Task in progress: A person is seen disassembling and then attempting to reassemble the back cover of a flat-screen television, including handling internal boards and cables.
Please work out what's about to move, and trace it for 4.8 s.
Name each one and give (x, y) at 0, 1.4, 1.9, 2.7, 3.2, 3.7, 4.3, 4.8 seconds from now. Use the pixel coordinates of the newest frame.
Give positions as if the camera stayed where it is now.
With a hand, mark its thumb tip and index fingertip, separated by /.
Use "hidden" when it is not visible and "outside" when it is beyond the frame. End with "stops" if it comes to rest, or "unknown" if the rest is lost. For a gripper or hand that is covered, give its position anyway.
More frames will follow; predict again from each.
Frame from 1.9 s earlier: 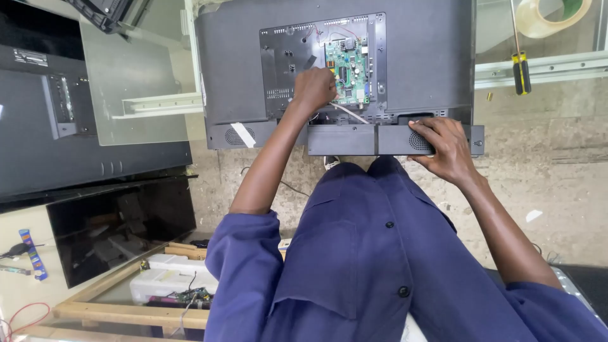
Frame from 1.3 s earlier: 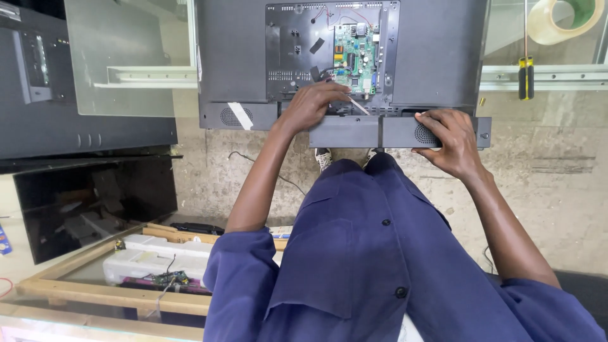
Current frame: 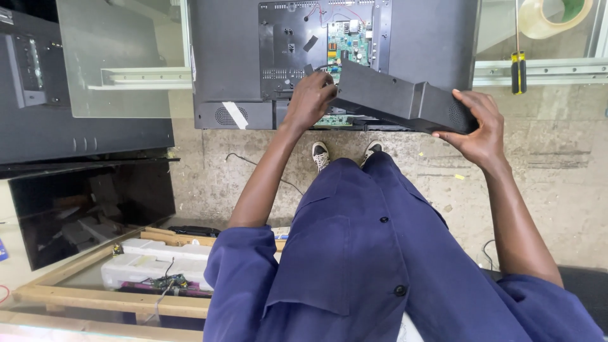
black plastic speaker cover: (404, 101) (391, 116) (390, 116) (389, 111) (385, 104) (391, 117) (382, 116) (382, 114)
left hand: (334, 93)/(334, 94) (318, 81)/(326, 73) (328, 146)/(334, 143) (350, 138)/(357, 134) (344, 132)/(351, 126) (329, 138)/(335, 142) (330, 135)/(328, 139) (322, 129)/(323, 132)
right hand: (432, 135)/(454, 92) (402, 131)/(407, 100) (407, 136)/(404, 102) (411, 137)/(416, 95) (413, 134)/(422, 89) (411, 139)/(412, 103) (402, 136)/(399, 103) (403, 134)/(400, 102)

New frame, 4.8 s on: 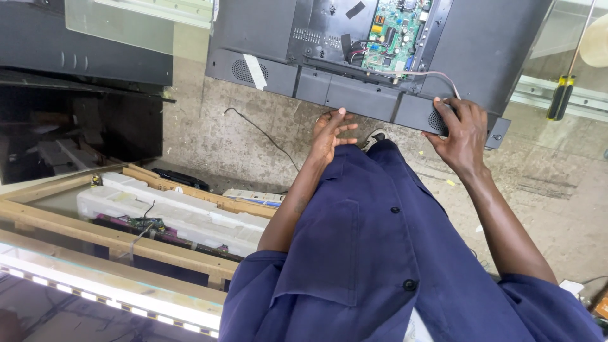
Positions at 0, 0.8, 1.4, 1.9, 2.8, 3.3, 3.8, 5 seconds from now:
black plastic speaker cover: (410, 110) (411, 112) (422, 115) (409, 113) (404, 124) (401, 126) (399, 130) (413, 121)
pale grey ribbon cable: (420, 73) (420, 73) (420, 73) (405, 79) (398, 84) (397, 90) (397, 90) (417, 107)
left hand: (344, 110)/(342, 113) (340, 102)/(336, 104) (345, 97)/(348, 101) (338, 101)/(339, 102) (334, 109)/(335, 105) (327, 117)/(332, 114) (325, 120)/(330, 117) (412, 91)/(414, 99)
right hand: (426, 136)/(435, 103) (424, 137)/(437, 102) (515, 145)/(527, 131) (442, 99)/(441, 87) (435, 92)/(428, 89) (445, 142)/(457, 100) (446, 144)/(449, 109) (452, 135)/(453, 106)

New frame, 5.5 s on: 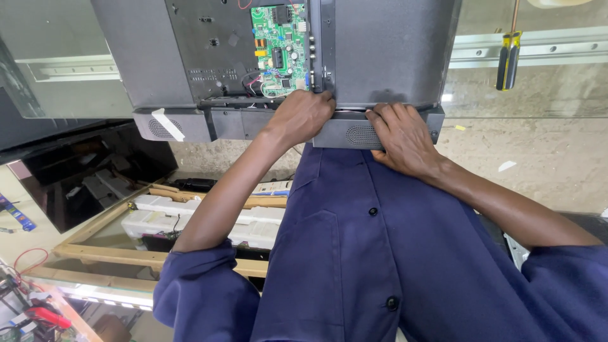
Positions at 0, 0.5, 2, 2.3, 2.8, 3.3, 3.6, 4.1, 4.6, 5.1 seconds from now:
black plastic speaker cover: (337, 131) (337, 133) (332, 130) (332, 133) (332, 133) (332, 133) (332, 133) (332, 133) (342, 128) (338, 114)
pale grey ribbon cable: (342, 111) (356, 110) (314, 99) (301, 103) (296, 104) (298, 102) (300, 103) (300, 99) (295, 101) (295, 101)
left hand: (323, 107)/(324, 112) (333, 113)/(346, 110) (292, 94)/(290, 92) (279, 92)/(280, 90) (264, 95)/(255, 88) (274, 90)/(270, 90) (279, 85)/(253, 88) (268, 100)/(259, 108) (319, 122)/(328, 110) (342, 175)/(346, 167)
right hand: (375, 143)/(367, 114) (376, 142)/(367, 115) (352, 125)/(354, 107) (315, 104)/(318, 99) (318, 105)/(321, 98) (319, 103)/(319, 97) (322, 101)/(321, 101) (390, 91)/(388, 87) (449, 129)/(451, 120) (439, 129)/(441, 124)

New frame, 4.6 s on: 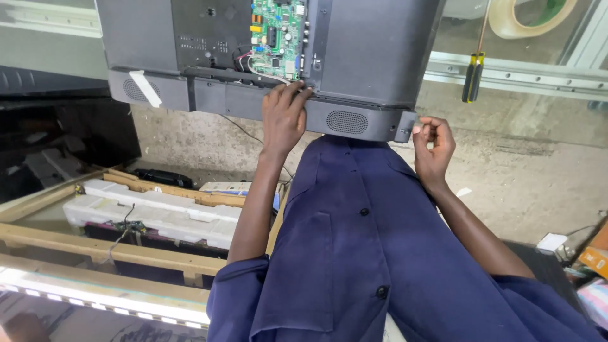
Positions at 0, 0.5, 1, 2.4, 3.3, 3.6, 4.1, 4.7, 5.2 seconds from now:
black plastic speaker cover: (321, 115) (318, 104) (328, 106) (313, 128) (322, 109) (312, 125) (315, 119) (312, 123) (324, 105)
left hand: (301, 103)/(311, 91) (316, 159)/(321, 150) (357, 170)/(362, 168) (351, 156)/(346, 132) (302, 161)/(297, 132) (290, 130)/(294, 118) (291, 124)/(296, 113) (264, 120)/(272, 117) (330, 140)/(323, 125)
right hand: (418, 128)/(421, 119) (409, 129)/(411, 126) (408, 132)/(410, 134) (372, 132)/(360, 119) (384, 130)/(368, 115) (385, 134)/(370, 114) (387, 132)/(375, 108) (390, 131)/(377, 108) (388, 131)/(370, 115)

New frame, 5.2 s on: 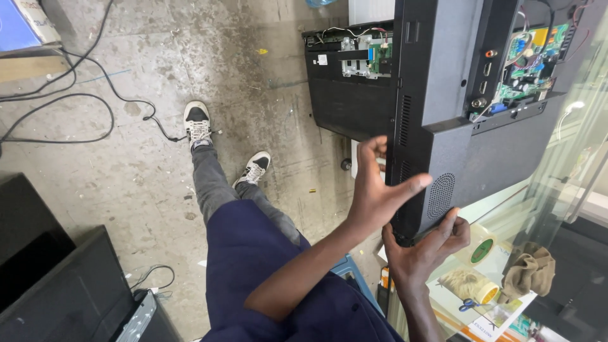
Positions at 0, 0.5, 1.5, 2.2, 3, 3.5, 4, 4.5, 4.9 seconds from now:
black plastic speaker cover: (432, 138) (433, 134) (430, 138) (364, 141) (375, 132) (394, 133) (428, 134) (386, 130) (401, 133)
pale grey ribbon cable: hidden hidden hidden hidden (472, 84) (472, 84) (472, 84) (478, 65) (489, 66)
left hand: (423, 180)/(387, 140) (433, 226)/(393, 182) (402, 234)/(381, 216) (408, 253)/(384, 210) (417, 249)/(399, 203) (440, 197)/(416, 162) (456, 198)/(433, 159) (448, 201)/(426, 151) (468, 205)/(433, 165)
right hand: (394, 221)/(460, 212) (391, 224)/(456, 217) (378, 230)/(433, 226) (404, 245)/(438, 236) (416, 249)/(452, 238) (409, 248)/(440, 236) (494, 210)/(497, 192) (486, 131)/(469, 130) (503, 121)/(497, 114)

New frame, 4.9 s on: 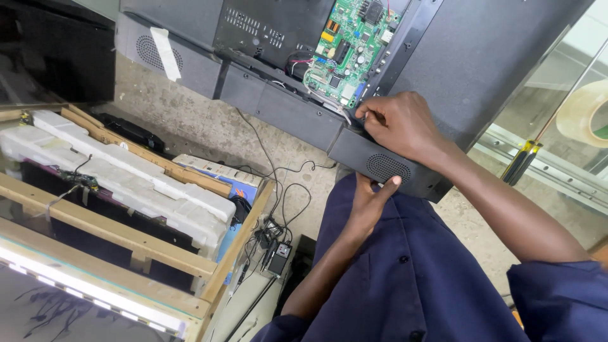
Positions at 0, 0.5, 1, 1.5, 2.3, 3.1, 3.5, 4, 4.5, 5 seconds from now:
yellow and black screwdriver: (528, 152) (528, 152) (528, 152) (528, 152) (528, 152) (535, 148) (537, 146) (537, 143) (533, 144) (533, 138)
left hand: (399, 178)/(378, 157) (311, 93)/(318, 86) (330, 84)/(329, 88) (324, 86)/(319, 93) (284, 118)/(291, 110) (379, 284)/(386, 292) (290, 136)/(282, 123) (275, 102)/(272, 93) (274, 102)/(268, 83) (267, 104)/(273, 88)
right hand: (370, 117)/(362, 118) (348, 108)/(354, 119) (356, 109)/(363, 118) (353, 115)/(361, 115) (498, 138)/(502, 134) (518, 161)/(534, 182) (519, 156)/(539, 186) (520, 151)/(530, 171) (518, 153)/(524, 171) (513, 144)/(518, 165)

